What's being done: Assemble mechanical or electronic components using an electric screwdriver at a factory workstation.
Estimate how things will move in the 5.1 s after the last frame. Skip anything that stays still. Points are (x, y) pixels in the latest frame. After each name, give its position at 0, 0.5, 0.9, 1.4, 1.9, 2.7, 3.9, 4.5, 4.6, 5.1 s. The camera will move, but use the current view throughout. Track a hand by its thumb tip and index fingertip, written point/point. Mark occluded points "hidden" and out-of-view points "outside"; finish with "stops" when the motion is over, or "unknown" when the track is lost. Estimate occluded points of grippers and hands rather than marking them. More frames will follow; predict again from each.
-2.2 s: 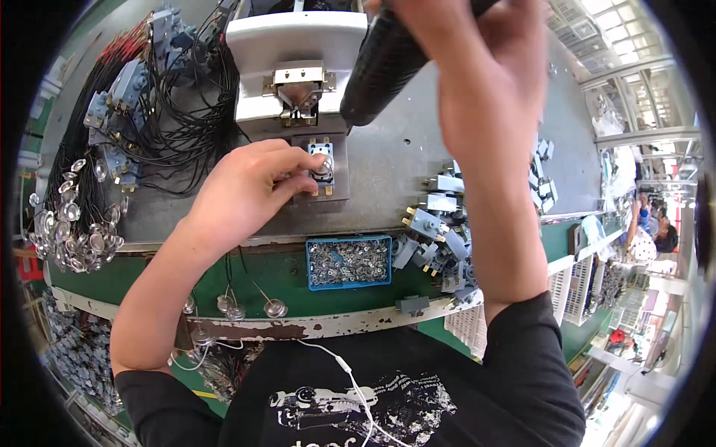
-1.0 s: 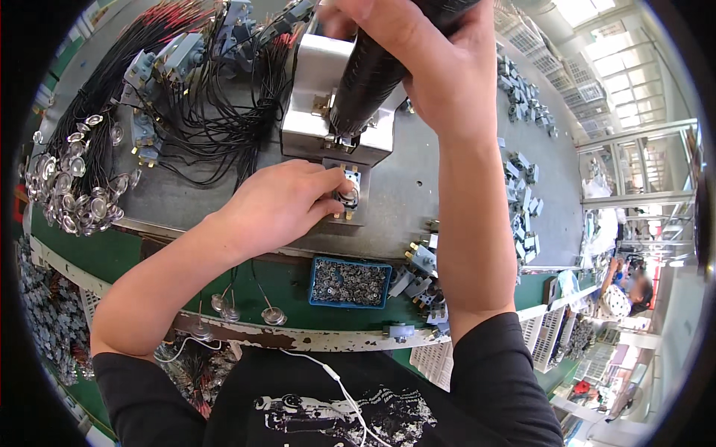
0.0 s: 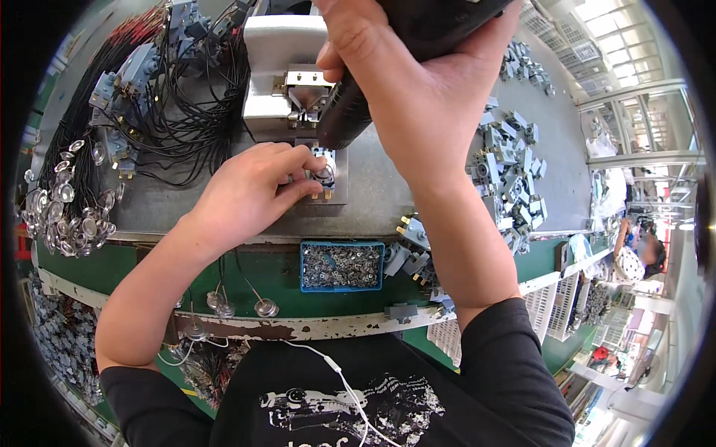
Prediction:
black electric screwdriver: (397, 50) (370, 59) (374, 71) (437, 89) (350, 13) (494, 120) (413, 99) (466, 114) (437, 84) (457, 71)
blue-grey thermostat housing: (323, 171) (323, 171) (323, 171) (323, 171) (323, 171) (323, 171) (323, 171) (313, 187) (313, 189) (140, 55)
metal sensor disc with black lead: (324, 172) (325, 172) (326, 177) (325, 170) (325, 170) (325, 170) (325, 170) (312, 186) (310, 186) hidden
blue-grey thermostat housing: hidden hidden hidden hidden hidden hidden hidden (448, 199) (448, 199) (457, 175)
left hand: (312, 190)/(310, 171) (314, 186)/(310, 164) (315, 191)/(311, 171) (320, 281)/(322, 277) (327, 282)/(333, 277) (319, 190)/(312, 179) (317, 189)/(314, 154) (303, 209)/(318, 174) (303, 207)/(319, 172) (114, 58)/(120, 35)
right hand: outside (284, 14)/outside (276, 48)/outside (442, 33)/(518, 12) outside (403, 82)/outside (279, 88)/(300, 48) outside outside (462, 186)/(449, 161)

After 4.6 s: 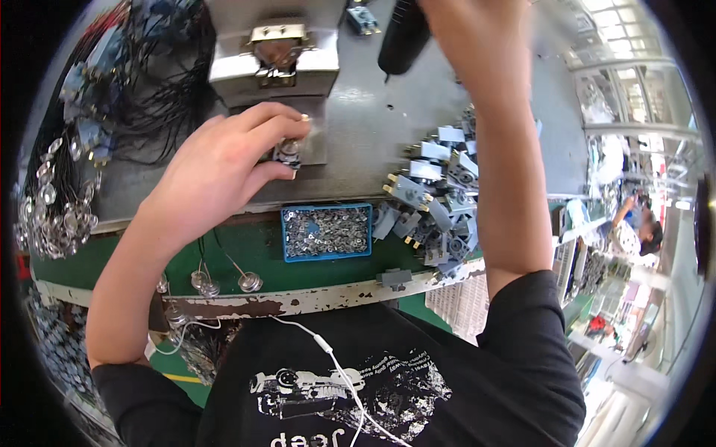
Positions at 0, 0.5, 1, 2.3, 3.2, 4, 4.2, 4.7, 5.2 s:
black electric screwdriver: (416, 17) (440, 8) (458, 3) stops
blue-grey thermostat housing: (290, 150) (111, 41) hidden hidden hidden hidden hidden hidden hidden
blue-grey thermostat housing: (451, 135) (448, 135) (267, 138) (297, 126) stops
metal sensor disc with black lead: (200, 279) (200, 279) (200, 279) (238, 281) hidden (315, 176) (323, 186) (313, 174) (282, 206)
left hand: (281, 171)/(296, 132) (85, 50)/(91, 27) (201, 252)/(211, 238) (222, 256)/(222, 242) (251, 178)/(273, 167) (264, 185)/(279, 173) (269, 188)/(281, 178) (266, 181)/(289, 177) (273, 232)/(289, 206)

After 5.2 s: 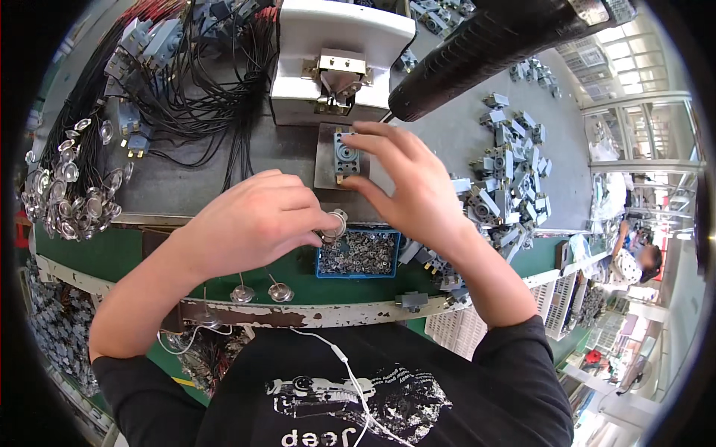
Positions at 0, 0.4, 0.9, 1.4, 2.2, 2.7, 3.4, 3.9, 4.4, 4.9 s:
black electric screwdriver: (498, 39) (498, 39) (481, 52) (436, 6) (445, 30) (420, 36) (411, 54) (492, 84) outside (478, 59)
metal sensor disc with black lead: (333, 225) (342, 179) (351, 153) (352, 153) (350, 155) stops
left hand: (310, 247)/(330, 224) (317, 207)/(334, 180) (332, 170)/(329, 155) (338, 171)/(333, 154) (340, 175)/(336, 155) (337, 175)/(331, 156) (339, 174)/(334, 154) (342, 263)/(348, 254) (341, 266)/(347, 259) (331, 176)/(336, 169)
right hand: (350, 186)/(347, 152) (374, 170)/(380, 133) outside outside outside outside (325, 20)/outside (501, 29)/(576, 14) outside outside

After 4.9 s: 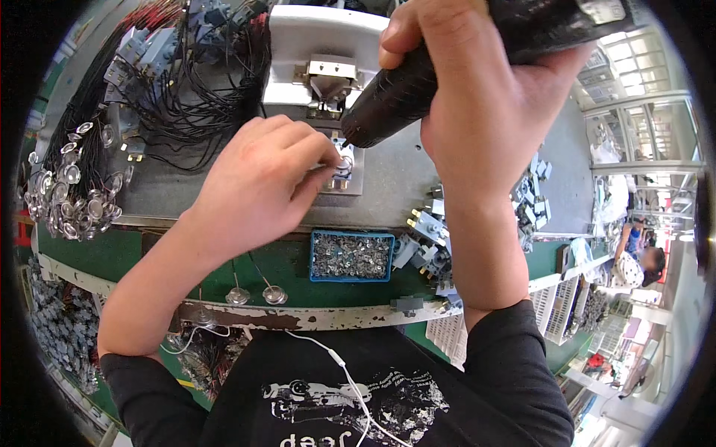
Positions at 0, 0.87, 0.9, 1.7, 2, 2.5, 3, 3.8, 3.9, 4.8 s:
black electric screwdriver: (464, 61) (498, 102) (497, 102) (459, 79) (458, 93) (458, 84) (509, 57) stops
blue-grey thermostat housing: (342, 163) (342, 163) (342, 163) (342, 163) (342, 163) (339, 173) (273, 43) outside (217, 1) hidden
blue-grey thermostat housing: hidden hidden hidden hidden hidden hidden (457, 189) (457, 189) (457, 189) (398, 176)
left hand: (323, 182)/(328, 175) (334, 181)/(327, 166) (334, 180)/(328, 164) (332, 179)/(333, 143) (331, 181)/(330, 147) (333, 192)/(343, 160) (262, 106)/(274, 52) outside outside (224, 265)/(227, 261)
right hand: outside (431, 63)/(461, 19) (429, 62)/(458, 20) (367, 64)/(400, 35) (334, 79)/(352, 53) (371, 27)/(377, 14) (523, 90)/(611, 82) (473, 181)/(498, 133) (466, 191)/(473, 161) (414, 180)/(402, 147)

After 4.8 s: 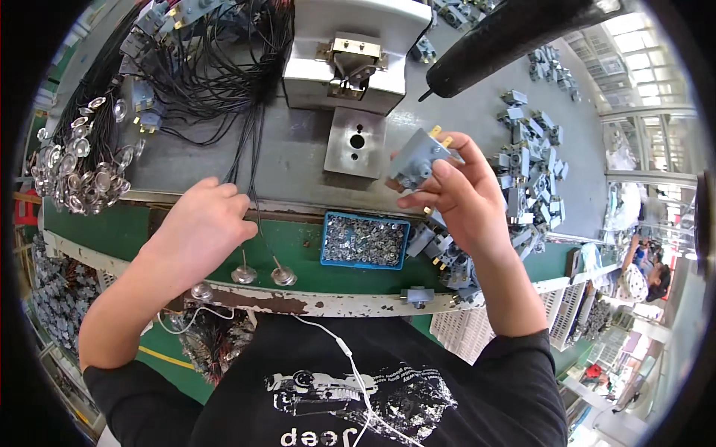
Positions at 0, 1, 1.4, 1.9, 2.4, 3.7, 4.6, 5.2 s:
black electric screwdriver: (509, 34) (509, 34) (509, 34) (509, 34) (509, 34) (509, 34) (503, 49) outside
blue-grey thermostat housing: (420, 160) (359, 141) (365, 139) stops
metal sensor disc with black lead: (244, 274) (359, 271) (419, 186) (405, 178) (406, 153) (358, 211) (360, 144) (364, 143)
left hand: (234, 243)/(236, 239) (321, 225)/(330, 210) (338, 182)/(352, 169) (330, 158)/(336, 145) (340, 151)/(335, 144) (326, 228)/(333, 233) (342, 155)/(348, 141) (353, 160)/(349, 142)
right hand: (436, 165)/(425, 132) (365, 186)/(365, 146) (402, 211)/(404, 177) (399, 192)/(389, 157) (404, 161)/(394, 126) (358, 225)/(345, 200) outside outside

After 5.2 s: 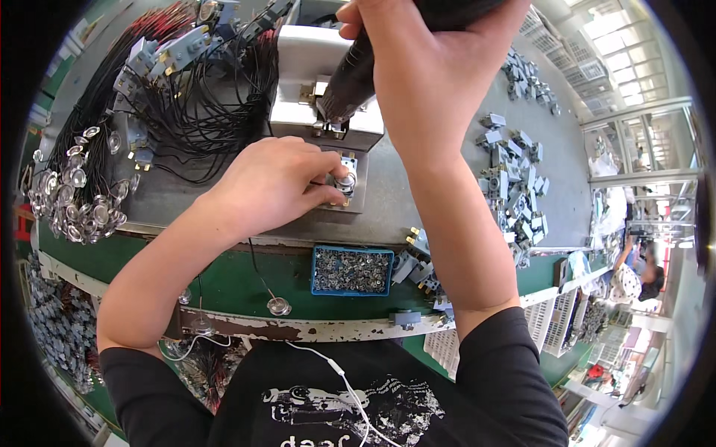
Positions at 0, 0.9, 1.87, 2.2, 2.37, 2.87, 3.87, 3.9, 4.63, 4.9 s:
black electric screwdriver: (392, 34) (446, 70) (417, 79) (452, 98) (440, 96) (385, 38) (510, 130) (505, 131) (464, 106) (479, 123)
left hand: (335, 195)/(331, 178) (332, 196)/(331, 176) (333, 198)/(330, 175) (338, 240)/(345, 226) (327, 282)/(333, 277) (343, 283)/(344, 277) (336, 201)/(330, 190) (337, 201)/(330, 189) (336, 195)/(342, 161) (339, 199)/(346, 165)
right hand: outside (360, 31)/(429, 1) (322, 72)/(387, 6) (417, 62)/(486, 25) (420, 64)/(494, 29) outside (450, 54)/(478, 50) (445, 59)/(471, 53) (391, 75)/(400, 61) (395, 113)/(399, 93)

